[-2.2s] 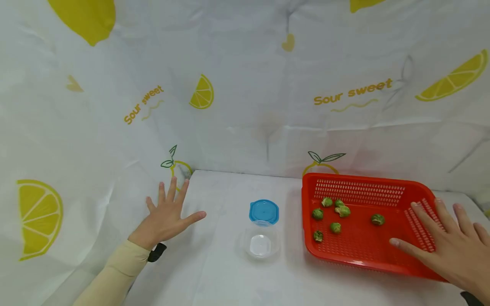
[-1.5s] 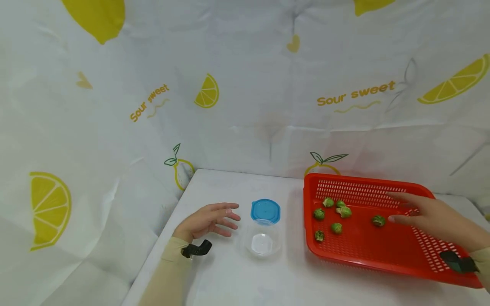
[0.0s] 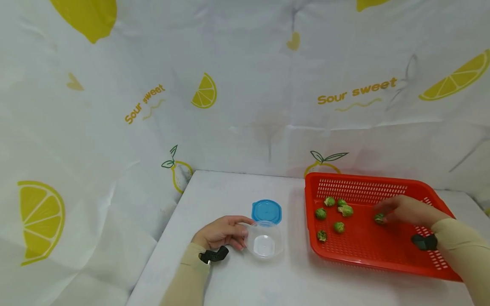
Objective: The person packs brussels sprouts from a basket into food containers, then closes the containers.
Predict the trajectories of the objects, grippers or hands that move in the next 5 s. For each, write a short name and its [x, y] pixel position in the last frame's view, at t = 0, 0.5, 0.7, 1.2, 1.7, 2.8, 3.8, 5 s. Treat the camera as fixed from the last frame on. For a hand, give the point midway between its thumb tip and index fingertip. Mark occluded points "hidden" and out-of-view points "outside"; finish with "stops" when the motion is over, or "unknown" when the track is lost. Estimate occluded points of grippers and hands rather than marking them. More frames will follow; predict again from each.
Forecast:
dark green brussels sprout: [380, 218] [380, 218] [379, 218] [377, 212] [355, 206] [260, 227] [254, 238] [256, 241]
right hand: [385, 216] [386, 217] [385, 217] [383, 213] [360, 209] [266, 227] [259, 240] [277, 236]

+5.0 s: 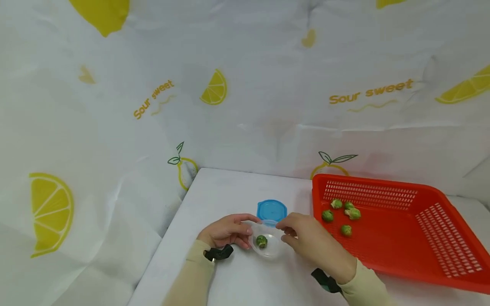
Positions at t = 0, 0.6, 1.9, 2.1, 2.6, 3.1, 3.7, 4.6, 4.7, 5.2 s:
pale green brussels sprout: [353, 213] [353, 213] [352, 214] [352, 213] [352, 214] [353, 214] [358, 211] [317, 211] [309, 212] [273, 223]
right hand: [284, 237] [349, 208] [363, 214] [363, 215] [362, 215] [363, 215] [366, 212] [324, 211] [317, 213] [281, 224]

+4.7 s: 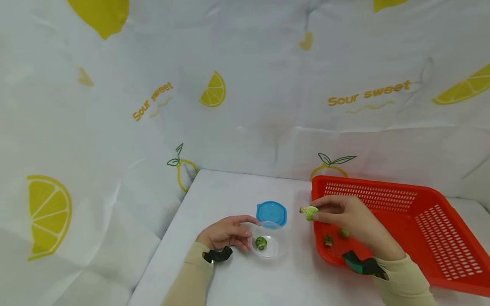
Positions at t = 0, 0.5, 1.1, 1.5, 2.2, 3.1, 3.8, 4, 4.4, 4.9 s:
pale green brussels sprout: [309, 212] [273, 224] [266, 231] [265, 232] [266, 238] [270, 237] stops
right hand: [317, 213] [281, 225] [273, 232] [271, 234] [270, 234] [338, 201] [358, 206] [358, 209] [356, 209] [354, 210]

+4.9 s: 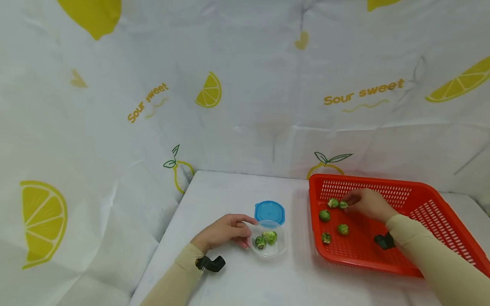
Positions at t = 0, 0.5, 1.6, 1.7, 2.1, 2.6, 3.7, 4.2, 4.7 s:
small green brussels sprout: [344, 204] [344, 205] [316, 212] [306, 215] [270, 230] [262, 240] [262, 246] [267, 250] [267, 250]
right hand: [351, 208] [351, 207] [320, 215] [311, 218] [277, 233] [267, 244] [264, 247] [274, 242] [336, 215]

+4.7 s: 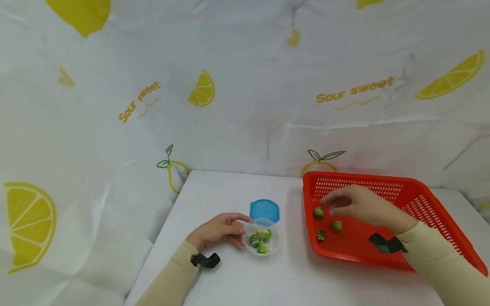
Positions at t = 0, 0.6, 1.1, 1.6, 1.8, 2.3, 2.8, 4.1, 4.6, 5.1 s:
round green brussels sprout: [337, 225] [337, 225] [337, 226] [337, 226] [336, 226] [343, 218] [351, 214] [271, 228] [266, 234] [267, 235]
right hand: [330, 212] [344, 221] [343, 225] [342, 226] [343, 226] [350, 220] [355, 215] [276, 229] [272, 235] [273, 237]

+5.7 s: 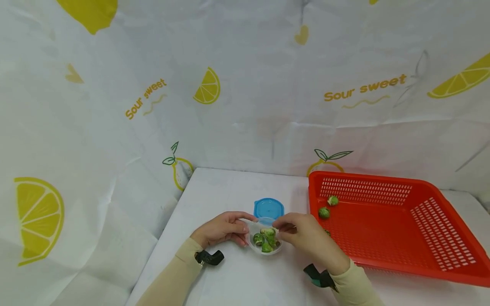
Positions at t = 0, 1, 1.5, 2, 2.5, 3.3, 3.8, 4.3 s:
leafy green brussels sprout: [332, 201] [332, 201] [333, 201] [333, 201] [333, 203] [333, 203] [343, 199] [343, 201]
right hand: [282, 233] [344, 199] [346, 199] [345, 201] [344, 203] [342, 204] [350, 200] [351, 202]

